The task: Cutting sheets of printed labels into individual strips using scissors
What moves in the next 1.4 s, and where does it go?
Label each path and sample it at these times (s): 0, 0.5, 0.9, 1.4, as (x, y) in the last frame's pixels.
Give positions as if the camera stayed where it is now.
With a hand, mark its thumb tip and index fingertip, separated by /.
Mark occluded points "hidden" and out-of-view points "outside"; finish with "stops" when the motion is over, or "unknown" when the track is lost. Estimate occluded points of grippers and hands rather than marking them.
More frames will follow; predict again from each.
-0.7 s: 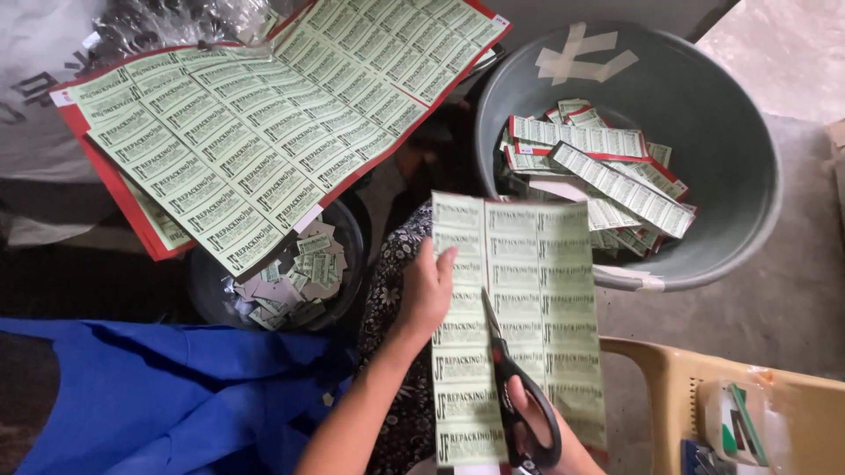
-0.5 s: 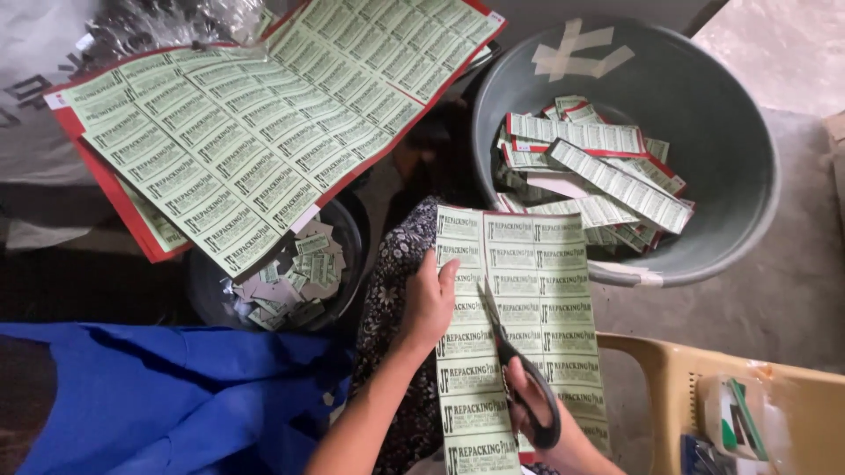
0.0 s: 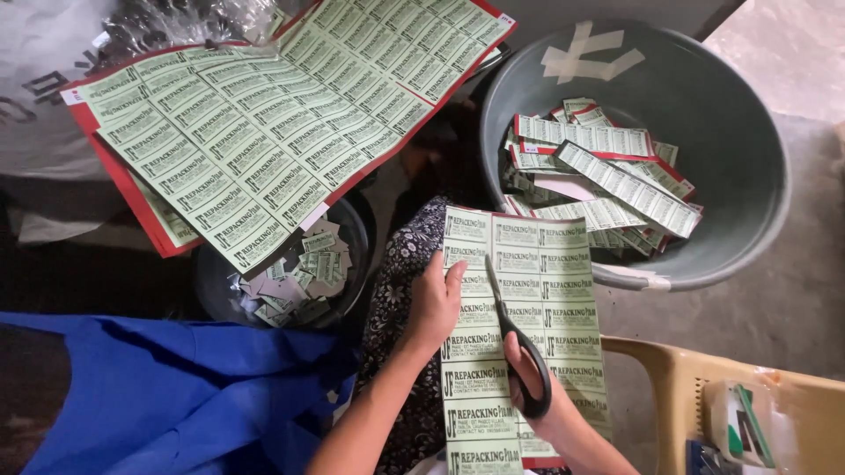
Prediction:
black scissors: (510, 331) (508, 280) (520, 255) (629, 215)
long green label strip: (473, 343) (474, 341) (465, 339) (557, 239)
left hand: (463, 266)/(459, 282) (465, 258)/(465, 269) (462, 254)/(465, 271) (483, 302)/(468, 281)
right hand: (508, 335)/(505, 362) (501, 284)/(495, 296) (510, 273)/(490, 287) (580, 224)/(592, 221)

